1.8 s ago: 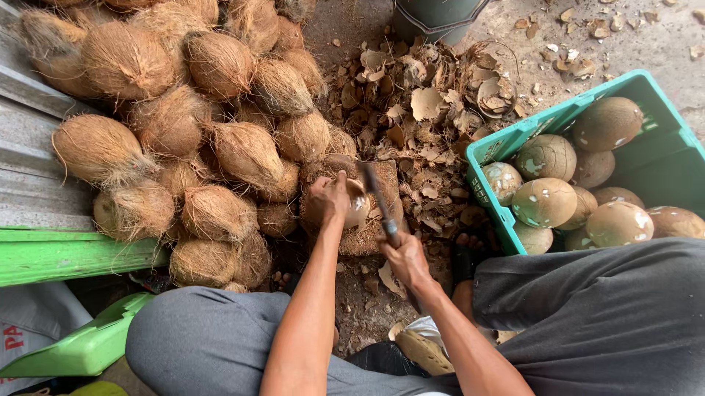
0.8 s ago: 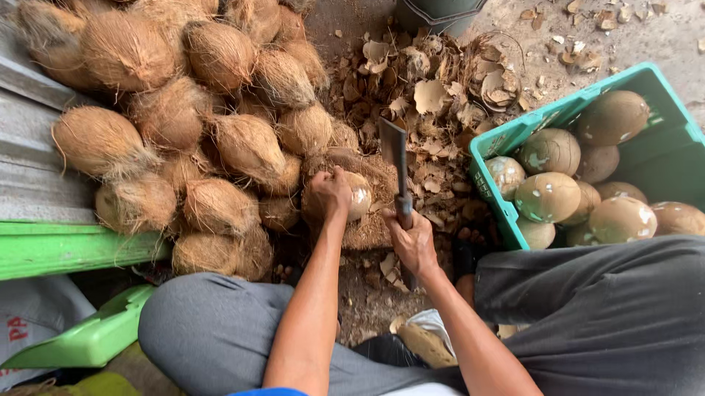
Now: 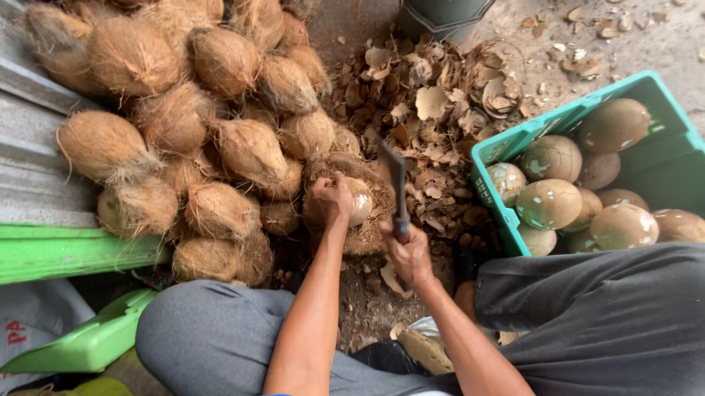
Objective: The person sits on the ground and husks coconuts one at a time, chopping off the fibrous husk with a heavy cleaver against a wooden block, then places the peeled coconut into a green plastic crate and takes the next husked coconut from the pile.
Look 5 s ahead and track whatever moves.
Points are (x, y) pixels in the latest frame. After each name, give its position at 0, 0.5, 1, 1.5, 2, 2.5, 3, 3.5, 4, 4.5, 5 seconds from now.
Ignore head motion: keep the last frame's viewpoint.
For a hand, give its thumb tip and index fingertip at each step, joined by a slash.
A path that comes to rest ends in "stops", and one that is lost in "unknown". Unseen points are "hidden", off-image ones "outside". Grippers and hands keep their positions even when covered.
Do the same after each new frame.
heavy cleaver with wooden handle: (401, 215) (392, 220) (395, 218) (395, 219) (389, 222) (375, 218) (384, 219) (383, 216) (402, 204) (399, 220) (384, 220)
partly shelled coconut with white patches: (351, 201) (350, 203) (351, 201) (350, 200) (340, 206) (337, 203) (346, 203) (337, 203) (345, 201) stops
left hand: (337, 175)/(338, 186) (337, 172)/(337, 188) (337, 177)/(337, 189) (336, 174)/(336, 185) (322, 180)/(324, 189) (320, 174)/(322, 188) (332, 178)/(328, 191) (314, 183)/(322, 193) (321, 175)/(328, 188) (325, 181)/(329, 195) (323, 173)/(330, 190)
right hand: (385, 225)/(391, 242) (379, 239)/(392, 256) (379, 232)/(387, 249) (381, 232)/(383, 243) (378, 245)/(387, 255) (373, 241)/(374, 249) (376, 237)/(390, 252) (379, 241)/(390, 251) (387, 226)/(399, 245) (382, 227)/(394, 247) (378, 242)/(377, 247)

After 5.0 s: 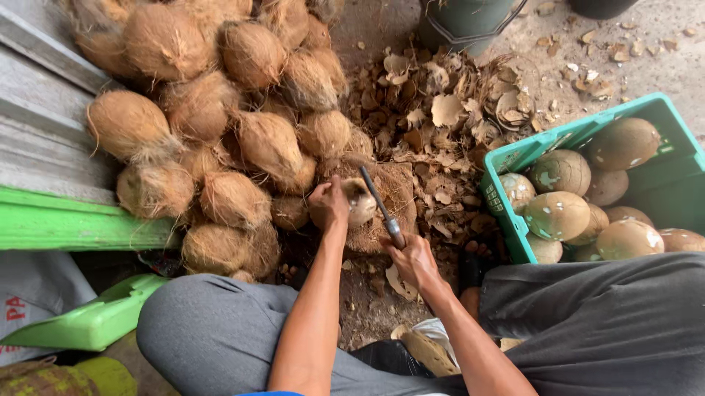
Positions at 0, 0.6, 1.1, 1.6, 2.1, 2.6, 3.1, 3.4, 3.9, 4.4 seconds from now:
heavy cleaver with wooden handle: (391, 222) (393, 220) (402, 221) (394, 218) (398, 213) (393, 215) (395, 223) (390, 224) (412, 216) (393, 216)
partly shelled coconut with white patches: (354, 202) (355, 202) (357, 203) (354, 204) (354, 204) (352, 204) (344, 202) (351, 200) (352, 199) (338, 205)
left hand: (333, 173)/(339, 190) (338, 176)/(342, 193) (343, 172)/(344, 187) (333, 170)/(338, 186) (331, 181)/(337, 193) (330, 174)/(334, 188) (315, 174)/(317, 193) (330, 171)/(341, 184) (339, 174)/(323, 196) (332, 185)/(312, 187)
right hand: (384, 243)/(383, 248) (389, 230)/(397, 244) (394, 242)/(397, 249) (386, 236)/(395, 245) (391, 233)/(390, 246) (386, 236)/(387, 243) (391, 244)/(391, 245) (389, 242)/(395, 253) (404, 232)/(408, 244) (385, 233)/(399, 252)

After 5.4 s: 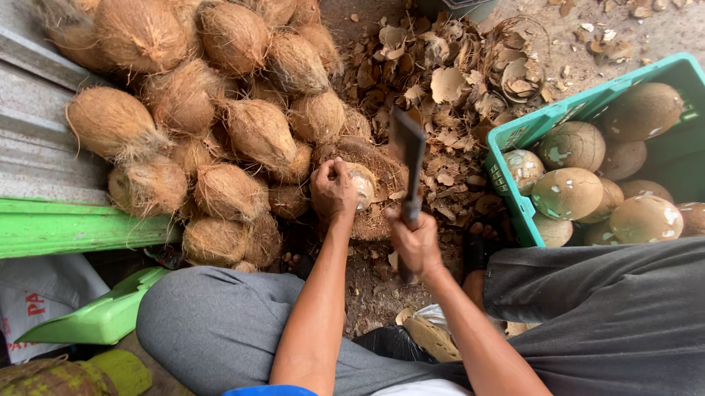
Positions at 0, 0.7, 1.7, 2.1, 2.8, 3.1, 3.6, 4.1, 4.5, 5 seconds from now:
heavy cleaver with wooden handle: (411, 202) (395, 203) (410, 192) (426, 190) (395, 207) (417, 197) (403, 200) (399, 201) (413, 203) (406, 207)
left hand: (340, 161)/(339, 168) (339, 167)/(338, 173) (340, 155)/(346, 170) (350, 156)/(353, 170) (346, 160)/(349, 172) (352, 164)/(354, 176) (339, 162)/(341, 171) (343, 172)/(332, 179) stops
right hand: (390, 214)/(397, 234) (384, 215)/(392, 232) (398, 214)/(409, 231) (403, 207)/(405, 222) (389, 223)/(398, 237) (398, 211)/(411, 231) (392, 220)/(400, 235) (387, 218)/(399, 237) (394, 217)/(403, 239) (388, 216)/(399, 236)

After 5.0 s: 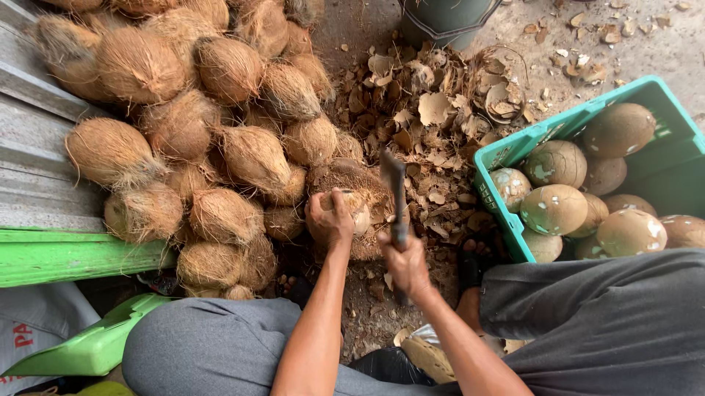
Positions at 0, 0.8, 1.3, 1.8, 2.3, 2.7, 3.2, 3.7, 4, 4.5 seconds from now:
heavy cleaver with wooden handle: (400, 225) (383, 229) (388, 233) (386, 231) (390, 230) (394, 224) (382, 220) (377, 228) (379, 227) (373, 232)
partly shelled coconut with white patches: (347, 213) (347, 215) (345, 217) (347, 217) (346, 218) (344, 217) (336, 215) stops
left hand: (338, 188)/(331, 199) (343, 197)/(331, 198) (343, 203)/(329, 198) (345, 200)/(331, 197) (341, 204)/(328, 196) (334, 202)/(324, 198) (326, 199)/(319, 202) stops
right hand: (383, 236)/(394, 255) (378, 251)/(387, 265) (382, 244)/(386, 257) (377, 254)/(389, 266) (378, 242)/(391, 258) (379, 240)/(390, 257) (375, 243)/(383, 254) (372, 243)/(384, 258) (376, 249)/(385, 262) (369, 257)/(382, 265)

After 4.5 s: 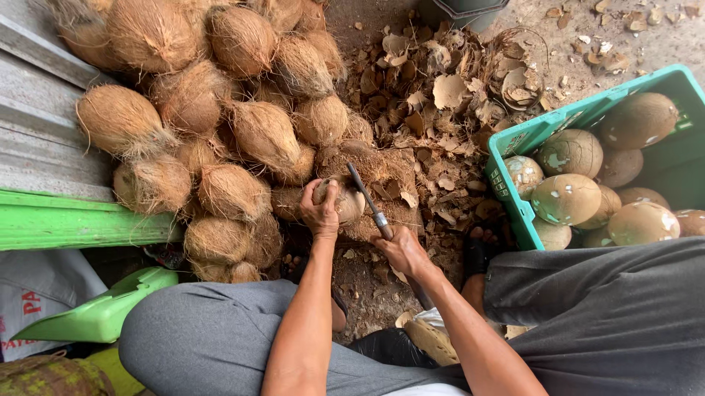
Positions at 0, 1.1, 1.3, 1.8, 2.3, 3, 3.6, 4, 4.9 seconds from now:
heavy cleaver with wooden handle: (379, 217) (378, 222) (379, 226) (423, 188) (398, 198) (382, 210) (392, 211) (393, 200) (387, 211)
partly shelled coconut with white patches: (339, 201) (338, 200) (330, 196) (343, 195) (345, 192) (347, 191) (350, 192) (344, 193) (344, 195)
left hand: (333, 184)/(325, 182) (327, 185)/(314, 182) (329, 179)/(302, 190) (341, 165)/(326, 165) (327, 163)/(331, 175) (329, 165)/(339, 178) (337, 163)/(337, 170) (327, 164)/(327, 173) (329, 166)/(328, 172)
right hand: (374, 241)/(386, 250) (370, 242)/(378, 253) (378, 247)/(382, 256) (411, 208)/(417, 215) (389, 219)/(396, 226) (375, 225)/(385, 237) (386, 226)/(389, 236) (383, 216)/(390, 232) (378, 218)/(387, 235)

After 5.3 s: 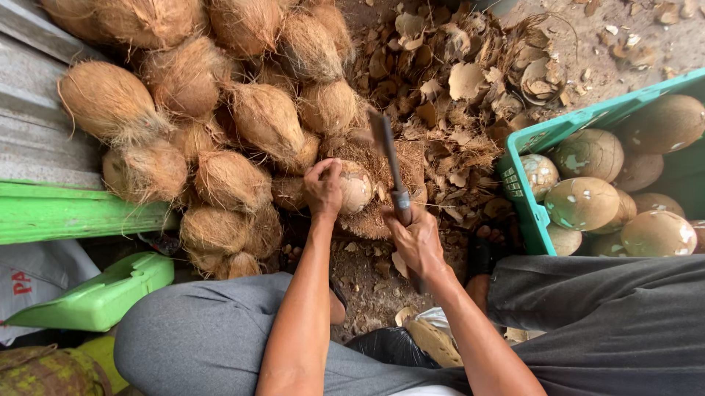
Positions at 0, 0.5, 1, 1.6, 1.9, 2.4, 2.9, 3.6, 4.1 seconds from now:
heavy cleaver with wooden handle: (400, 196) (394, 202) (387, 199) (382, 205) (387, 201) (387, 194) (381, 198) (384, 206) (397, 202)
partly shelled coconut with white patches: (348, 187) (347, 187) (347, 187) (339, 184) (337, 185) (334, 181) (333, 181) (339, 183) (329, 176)
left hand: (334, 161)/(335, 163) (330, 159)/(333, 165) (335, 159)/(332, 164) (348, 166)/(314, 154) (353, 173)/(321, 158) (346, 166)/(322, 151) (335, 162)/(320, 150) (345, 168)/(327, 155) (345, 164)/(301, 147)
right hand: (387, 217)/(395, 230) (384, 217)/(391, 229) (375, 216)/(388, 232) (377, 226)/(380, 235) (379, 226)/(393, 234) (379, 220)/(394, 225) (384, 217)/(387, 225) (377, 230)/(381, 237) (406, 220)/(401, 217)

